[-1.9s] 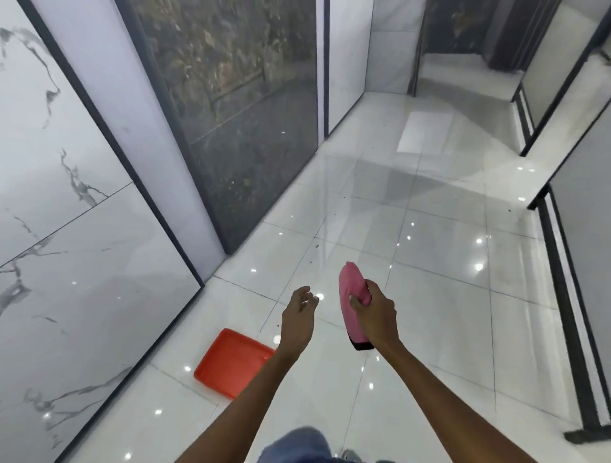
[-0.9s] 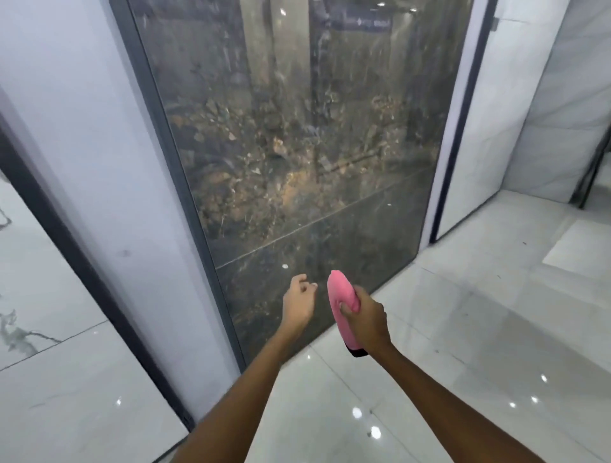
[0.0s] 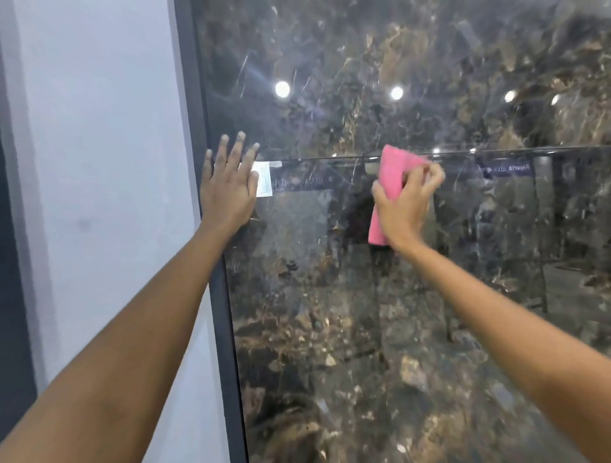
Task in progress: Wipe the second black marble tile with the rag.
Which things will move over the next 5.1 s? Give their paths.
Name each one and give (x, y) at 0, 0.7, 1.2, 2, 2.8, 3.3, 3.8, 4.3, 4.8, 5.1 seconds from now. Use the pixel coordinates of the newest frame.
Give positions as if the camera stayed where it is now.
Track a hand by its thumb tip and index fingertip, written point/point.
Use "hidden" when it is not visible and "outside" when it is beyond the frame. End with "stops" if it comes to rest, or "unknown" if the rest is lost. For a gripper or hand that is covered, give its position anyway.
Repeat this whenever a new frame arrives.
pink rag: (393, 191) (355, 190) (320, 223) (271, 328) (342, 420) outside outside outside outside (334, 419)
left hand: (250, 173)/(249, 146) (251, 174)/(252, 146) (230, 199)/(233, 169) (239, 210)/(244, 185) (255, 303)/(259, 275) (256, 306)/(260, 279) (268, 388)/(272, 360) stops
right hand: (375, 184)/(399, 181) (338, 180)/(342, 160) (298, 235)/(292, 209) (258, 352)/(238, 326) (339, 437)/(312, 426) outside outside outside outside outside/(302, 432)

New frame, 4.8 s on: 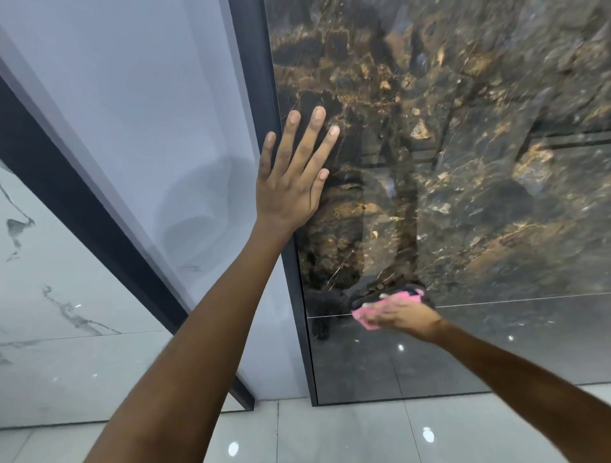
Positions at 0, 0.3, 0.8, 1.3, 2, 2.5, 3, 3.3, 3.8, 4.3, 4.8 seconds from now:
pink rag: (386, 308) (398, 208) (478, 71) outside hidden outside outside (573, 57) (585, 50) outside outside
left hand: (316, 162)/(325, 123) (318, 160)/(326, 121) (349, 25)/outside outside outside outside outside outside (434, 58)/(412, 2) (427, 66)/(410, 11) (429, 67)/(407, 18)
right hand: (399, 303)/(353, 308) (368, 244)/(357, 214) (432, 114)/(461, 26) outside unknown

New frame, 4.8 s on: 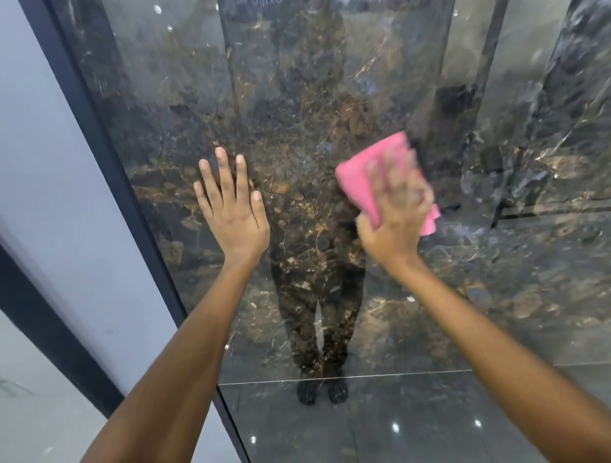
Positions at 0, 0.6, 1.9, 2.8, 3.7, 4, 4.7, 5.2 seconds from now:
pink rag: (385, 183) (406, 254) (345, 359) (355, 373) (344, 288) (456, 203) (367, 93) outside
left hand: (249, 188)/(232, 157) (247, 273)/(229, 249) (247, 279)/(233, 254) (253, 317)/(246, 297) (288, 253)/(280, 228) (284, 213)/(267, 184) (295, 155)/(273, 120) (367, 33)/outside
right hand: (367, 203)/(381, 154) (387, 273)/(398, 233) (353, 356)/(316, 343) (359, 363)/(380, 377) (344, 301)/(343, 266) (430, 215)/(455, 174) (377, 100)/(357, 30) outside

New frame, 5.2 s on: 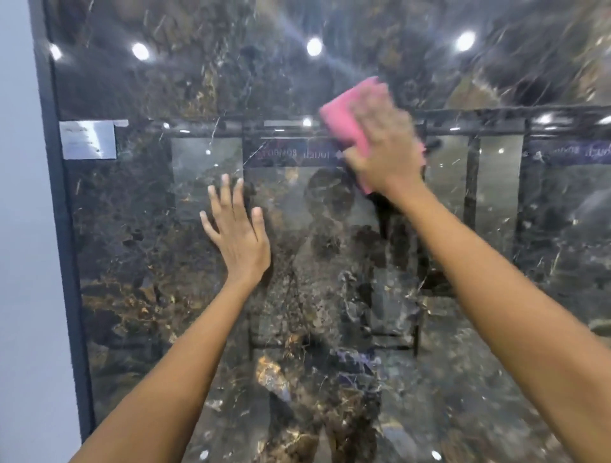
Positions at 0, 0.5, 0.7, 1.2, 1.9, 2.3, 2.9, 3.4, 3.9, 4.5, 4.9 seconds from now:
pink rag: (368, 132) (393, 205) (434, 154) (479, 210) (351, 242) (445, 262) (390, 301) (419, 359) (358, 410) outside (384, 448)
left hand: (253, 207)/(236, 182) (266, 215)/(251, 188) (264, 215)/(250, 188) (261, 222)/(251, 194) (268, 315)/(257, 287) (267, 321)/(258, 292) (261, 380)/(255, 350) (262, 382)/(257, 351) (248, 435)/(251, 406) (249, 443)/(250, 416) (247, 441)/(248, 414)
right hand: (353, 148)/(356, 99) (393, 214)/(386, 173) (390, 171)/(408, 122) (451, 210)/(479, 168) (338, 290)/(327, 248) (426, 278)/(443, 239) (363, 328)/(365, 292) (405, 379)/(404, 341) (346, 434)/(339, 402) outside outside/(352, 442)

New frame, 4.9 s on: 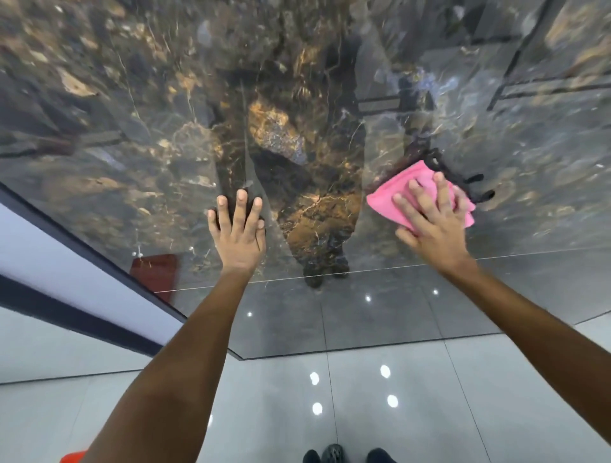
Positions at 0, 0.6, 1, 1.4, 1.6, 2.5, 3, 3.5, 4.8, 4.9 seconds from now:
pink rag: (418, 198) outside hidden outside hidden outside (514, 147) (545, 148) (472, 242) (505, 167)
left hand: (256, 213)/(251, 187) outside outside outside outside outside (423, 51)/outside (415, 61)/(397, 3) (375, 191)/(373, 161) (376, 191)/(373, 161)
right hand: (391, 225)/(382, 197) outside unknown

